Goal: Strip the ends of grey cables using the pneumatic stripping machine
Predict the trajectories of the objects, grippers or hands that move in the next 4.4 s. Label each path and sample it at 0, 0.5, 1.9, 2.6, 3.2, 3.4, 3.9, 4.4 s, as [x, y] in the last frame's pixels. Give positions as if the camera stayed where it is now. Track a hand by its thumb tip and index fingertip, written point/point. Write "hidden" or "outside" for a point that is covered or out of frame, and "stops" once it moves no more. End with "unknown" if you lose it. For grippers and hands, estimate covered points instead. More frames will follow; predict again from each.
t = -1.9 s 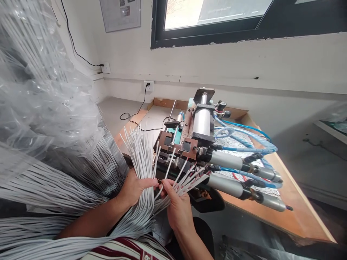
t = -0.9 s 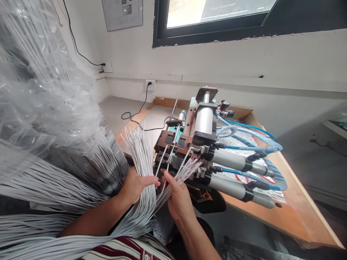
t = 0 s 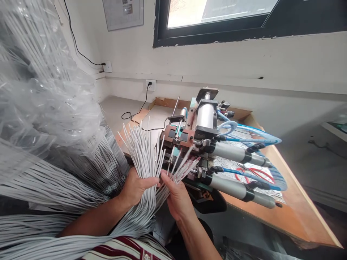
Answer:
bunch of stripped grey cables: [179, 176] [186, 184] [178, 175] [176, 177] [183, 180] [181, 182] [185, 178] [187, 178]
left hand: [160, 181]/[160, 173] [158, 175]/[156, 170] [162, 183]/[162, 176] [161, 185]/[161, 180] [160, 184]/[159, 178] [161, 187]/[160, 181] [159, 181]/[157, 175] [158, 177]/[156, 173]
right hand: [164, 174]/[161, 172] [168, 177]/[166, 180] [163, 174]/[162, 175] [163, 176]/[161, 176] [166, 178]/[164, 177] [164, 179]/[163, 179] [168, 173]/[166, 174] [170, 171]/[169, 173]

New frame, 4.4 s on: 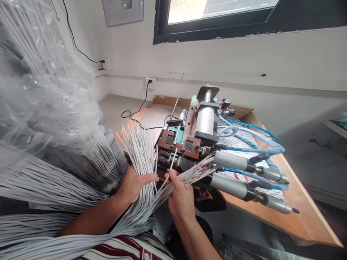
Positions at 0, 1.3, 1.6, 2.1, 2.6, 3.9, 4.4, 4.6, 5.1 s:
bunch of stripped grey cables: [188, 177] [184, 172] [184, 179] [183, 176] [184, 184] [186, 188] [180, 180] [188, 184] [184, 178]
left hand: [158, 176]/[155, 172] [159, 176]/[157, 169] [161, 184]/[160, 177] [159, 180]/[157, 172] [160, 182]/[160, 178] [159, 181]/[155, 175] [162, 185]/[159, 182] [160, 182]/[156, 178] [159, 180]/[155, 175]
right hand: [170, 170]/[169, 172] [167, 164]/[166, 168] [167, 174]/[166, 175] [167, 171]/[165, 172] [167, 179]/[166, 180] [168, 182]/[167, 184] [163, 178]/[161, 178] [166, 180]/[166, 181] [167, 175]/[165, 173]

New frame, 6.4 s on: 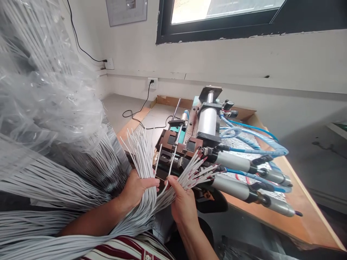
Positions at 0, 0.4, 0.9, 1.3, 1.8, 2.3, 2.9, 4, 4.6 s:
bunch of stripped grey cables: [188, 179] [182, 180] [189, 176] [184, 176] [190, 186] [189, 182] [191, 185] [182, 176] [189, 180]
left hand: [160, 181]/[156, 175] [161, 184]/[157, 178] [159, 176]/[156, 173] [161, 182]/[159, 180] [159, 182]/[157, 181] [160, 184]/[157, 182] [161, 182]/[160, 180] [161, 187]/[159, 182] [157, 180]/[155, 175]
right hand: [170, 177]/[170, 180] [163, 179]/[162, 179] [171, 171]/[171, 175] [166, 174]/[166, 174] [170, 182]/[169, 182] [168, 179]/[168, 179] [170, 179]/[170, 182] [165, 177]/[163, 175] [170, 177]/[170, 177]

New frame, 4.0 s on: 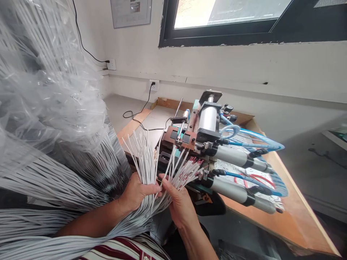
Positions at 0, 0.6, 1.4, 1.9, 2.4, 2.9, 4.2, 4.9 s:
bunch of stripped grey cables: [182, 178] [188, 183] [183, 216] hidden hidden hidden hidden hidden
bunch of stripped grey cables: hidden hidden hidden hidden hidden hidden [172, 165] [171, 172]
left hand: [161, 188]/[159, 183] [157, 182]/[155, 177] [162, 194]/[157, 188] [160, 186]/[157, 181] [159, 186]/[154, 179] [164, 194]/[160, 186] [161, 186]/[160, 180] [158, 177]/[156, 173]
right hand: [165, 179]/[163, 177] [170, 179]/[170, 179] [200, 188]/[202, 180] [173, 187]/[167, 182] [168, 185]/[164, 184] [169, 176]/[163, 176] [167, 179]/[159, 177] [157, 181]/[153, 179]

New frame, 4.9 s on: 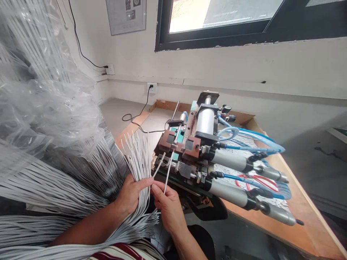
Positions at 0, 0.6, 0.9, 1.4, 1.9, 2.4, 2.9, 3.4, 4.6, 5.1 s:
bunch of stripped grey cables: [168, 176] [183, 176] [185, 175] [182, 175] [184, 185] [175, 187] [188, 181] [181, 183] [186, 190] [183, 191]
left hand: [154, 180]/[153, 177] [157, 178]/[156, 175] [158, 179]/[155, 176] [157, 186]/[157, 181] [155, 186]/[153, 183] [154, 185]/[152, 177] [155, 178]/[152, 171] [155, 176]/[153, 169] [155, 186]/[151, 183] [156, 187]/[153, 184]
right hand: [154, 185]/[150, 183] [167, 179]/[166, 188] [168, 180]/[167, 188] [164, 175]/[161, 178] [166, 181]/[163, 182] [155, 186]/[153, 183] [168, 173]/[167, 175] [160, 183]/[157, 185] [165, 188]/[161, 190] [161, 184]/[158, 184]

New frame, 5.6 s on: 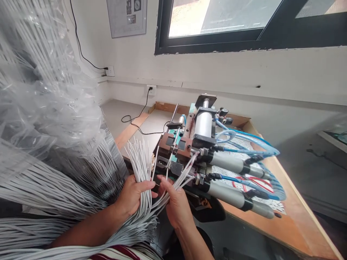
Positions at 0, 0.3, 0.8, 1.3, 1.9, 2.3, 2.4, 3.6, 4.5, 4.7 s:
bunch of stripped grey cables: [182, 181] [184, 188] [179, 183] [188, 183] [184, 186] [188, 184] [185, 183] [185, 194] [185, 190] [186, 188]
left hand: [156, 184]/[155, 180] [158, 188]/[158, 185] [155, 180]/[152, 178] [156, 172]/[153, 172] [158, 178]/[156, 176] [157, 178]/[156, 176] [157, 180]/[156, 177] [155, 188]/[154, 187] [153, 184]/[152, 185] [153, 184]/[151, 183]
right hand: [162, 178]/[159, 178] [164, 182]/[162, 182] [158, 181]/[156, 179] [167, 176]/[166, 177] [161, 184]/[158, 187] [166, 180]/[165, 183] [165, 179]/[163, 180] [164, 185]/[161, 187] [165, 183]/[164, 186] [166, 182]/[164, 186]

